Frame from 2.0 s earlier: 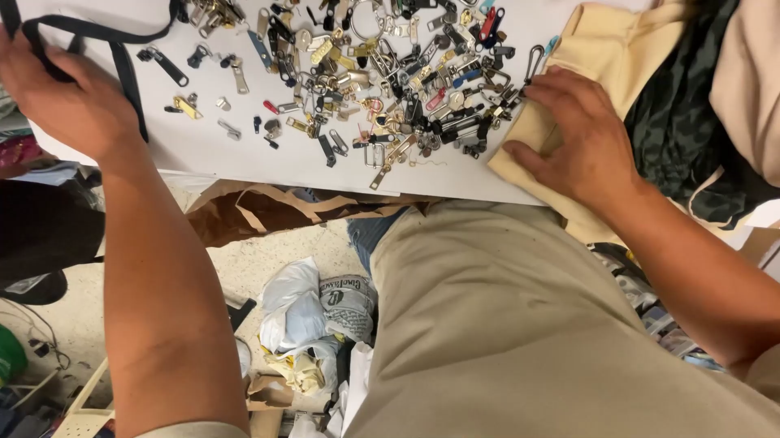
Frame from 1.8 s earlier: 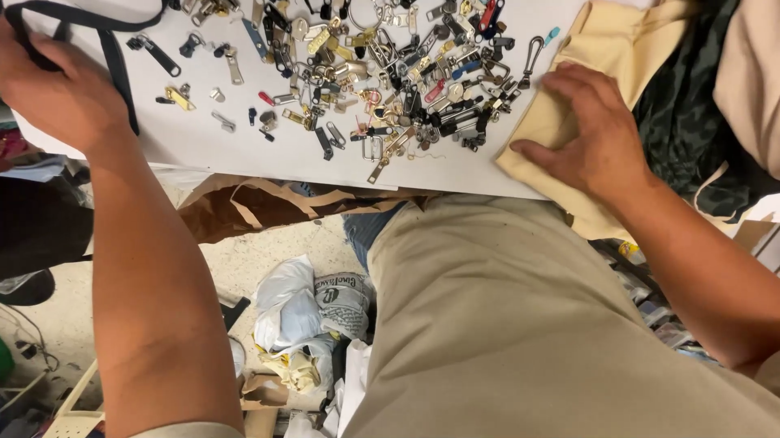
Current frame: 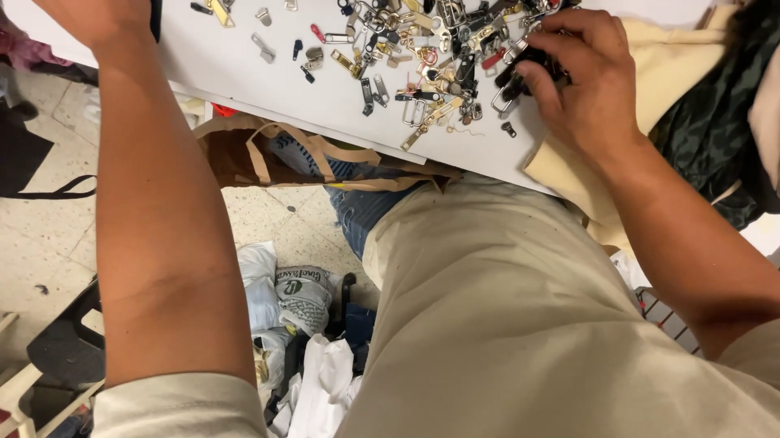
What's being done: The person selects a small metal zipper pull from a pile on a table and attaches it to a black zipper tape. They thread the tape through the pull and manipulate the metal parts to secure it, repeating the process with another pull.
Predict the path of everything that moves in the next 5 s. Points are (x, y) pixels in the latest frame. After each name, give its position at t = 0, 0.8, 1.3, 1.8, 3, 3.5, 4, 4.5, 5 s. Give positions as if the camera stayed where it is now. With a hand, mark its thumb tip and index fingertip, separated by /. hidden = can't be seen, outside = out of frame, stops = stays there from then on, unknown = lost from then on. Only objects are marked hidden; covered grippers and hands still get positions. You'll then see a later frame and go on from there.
black zipper tape: (156, 17) (161, 21) outside outside outside outside stops
small metal zipper slider: hidden hidden hidden hidden hidden (338, 98) (353, 327) (380, 399) (385, 420)
left hand: (23, 38)/(16, 62) (45, 78)/(47, 101) unknown
right hand: (515, 65)/(525, 40) (465, 98)/(453, 69) (450, 121)/(447, 103) (362, 91)/(359, 61) outside (345, 98)/(339, 89) (380, 305)/(368, 297) (406, 394)/(402, 364) (415, 419)/(405, 369)

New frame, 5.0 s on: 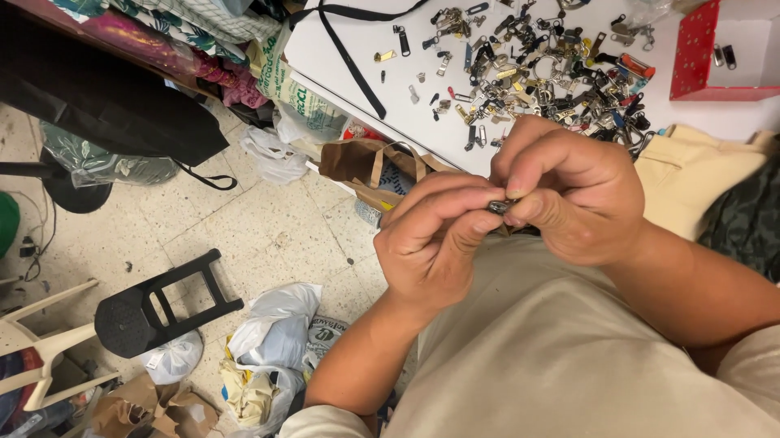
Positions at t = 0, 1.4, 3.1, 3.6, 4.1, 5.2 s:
small metal zipper slider: (498, 207) hidden hidden hidden (484, 201) (610, 272)
dark metal zipper slider: hidden (574, 187) (574, 187) (573, 187) (564, 183) (620, 284)
left hand: (489, 213)/(493, 195) (449, 241)/(452, 239) (391, 212)/(387, 211) (415, 208)/(410, 204) (485, 207)/(480, 197) (602, 283)/(605, 250)
right hand: (520, 204)/(513, 193) (578, 147)/(580, 128) unknown

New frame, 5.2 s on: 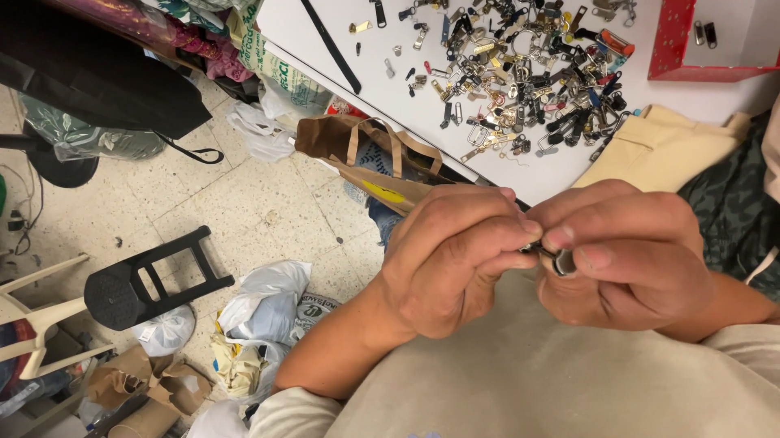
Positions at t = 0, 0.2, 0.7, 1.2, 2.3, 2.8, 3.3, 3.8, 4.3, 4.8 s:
small metal zipper slider: (530, 247) (546, 248) (558, 236) (535, 225) (524, 231) (491, 216) (482, 215) (492, 215) (492, 210) (495, 203)
dark metal zipper slider: (562, 262) (571, 265) (585, 248) (536, 235) (523, 243) hidden hidden hidden hidden hidden
left hand: (522, 258)/(527, 225) (539, 258)/(539, 226) (554, 250)/(549, 213) (526, 234)/(526, 205) (520, 242)/(522, 212) (489, 225)/(490, 206) (480, 221)/(482, 210) (492, 218)/(493, 208) (491, 214)/(492, 204) (495, 203)/(498, 196)
right hand: (559, 266)/(584, 253) (548, 268)/(610, 260) (597, 246)/(610, 237) (556, 232)/(554, 224) (542, 265)/(537, 235) (512, 232)/(512, 216) (512, 227)/(502, 212) (523, 224)/(516, 211) (527, 221)/(519, 205) (533, 204)/(523, 199)

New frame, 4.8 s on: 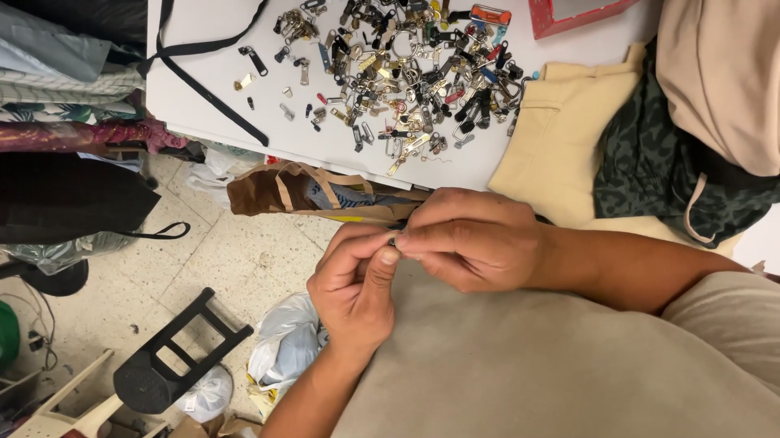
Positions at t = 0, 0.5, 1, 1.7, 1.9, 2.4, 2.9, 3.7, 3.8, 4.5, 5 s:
black zipper tape: (165, 52) (165, 52) (165, 52) (165, 52) (165, 52) (165, 52) (165, 52) (165, 52) (165, 52) (165, 52) (104, 11)
small metal zipper slider: (391, 242) (361, 221) (377, 237) (397, 256) (393, 259) (399, 250) (422, 243) (375, 240) (354, 232) hidden hidden
left hand: (390, 244)/(394, 234) (359, 226)/(369, 219) (390, 238)/(392, 233) (406, 260)/(398, 249) (398, 263)/(391, 255) (399, 258)/(391, 244) (422, 252)/(417, 239) (376, 246)/(369, 233) (354, 239)/(349, 224) (212, 70)/(166, 23) (104, 41)/(112, 35)
right hand: (413, 244)/(399, 246) (438, 176)/(433, 175) (465, 151)/(462, 129) (398, 254)/(388, 253) (398, 258)/(390, 255) (406, 247)/(399, 236) (425, 243)/(420, 229) (382, 240)/(380, 233) (362, 231)/(356, 223) (324, 214)/(314, 202) (379, 238)/(356, 239)

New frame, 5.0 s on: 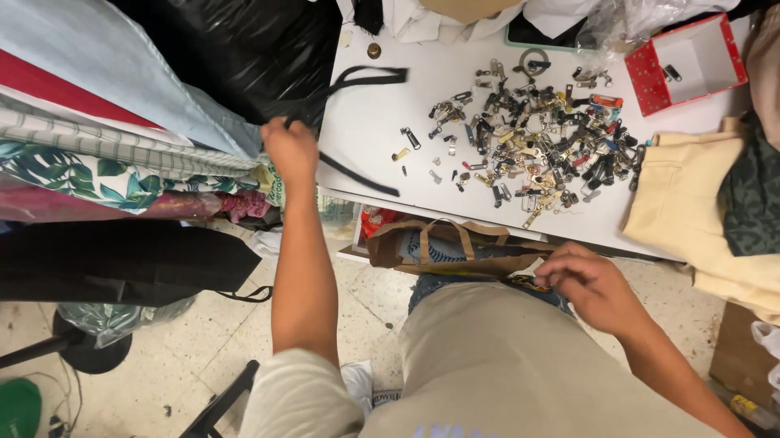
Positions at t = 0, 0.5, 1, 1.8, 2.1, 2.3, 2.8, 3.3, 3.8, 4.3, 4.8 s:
black zipper tape: (305, 107) (379, 315) outside outside outside outside outside outside outside outside outside
left hand: (293, 128)/(295, 125) (401, 330)/(404, 324) (543, 426)/(536, 408) outside/(552, 428) outside outside outside outside outside outside outside
right hand: (559, 275)/(538, 277) (412, 263)/(408, 271) (450, 343)/(479, 341) outside outside outside outside outside/(640, 437) outside outside (479, 410)/(478, 415)

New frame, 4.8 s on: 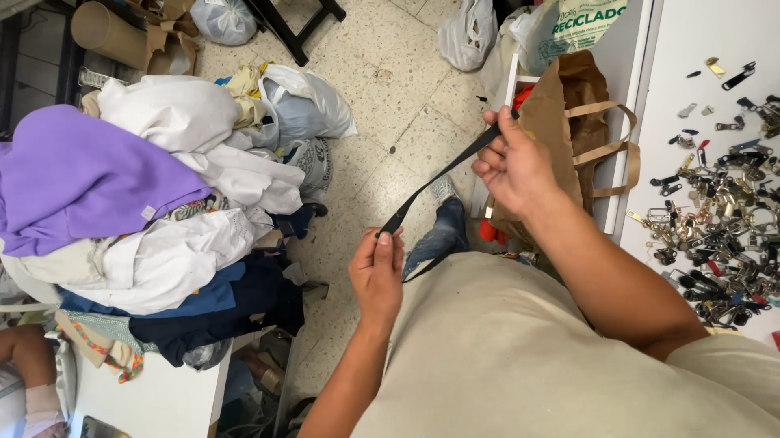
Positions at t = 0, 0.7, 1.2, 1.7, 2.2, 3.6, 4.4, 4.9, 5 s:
black zipper tape: (436, 176) (442, 184) (481, 196) (411, 198) (397, 175) (503, 210) (541, 230) (515, 293) (515, 293)
left hand: (387, 231)/(407, 231) (385, 254)/(398, 258) (467, 210)/(466, 201) (342, 120)/(363, 160) (144, 163)/(111, 155) (508, 213)/(518, 210) (548, 241)/(548, 251) (538, 225)/(547, 249) (535, 223)/(545, 241)
right hand: (497, 116)/(483, 121) (511, 101)/(491, 119) (449, 225)/(460, 237) (479, 218)/(491, 224) (596, 159)/(580, 142) (561, 229)/(581, 200) (575, 234)/(614, 225) (577, 234)/(597, 235) (573, 232)/(596, 238)

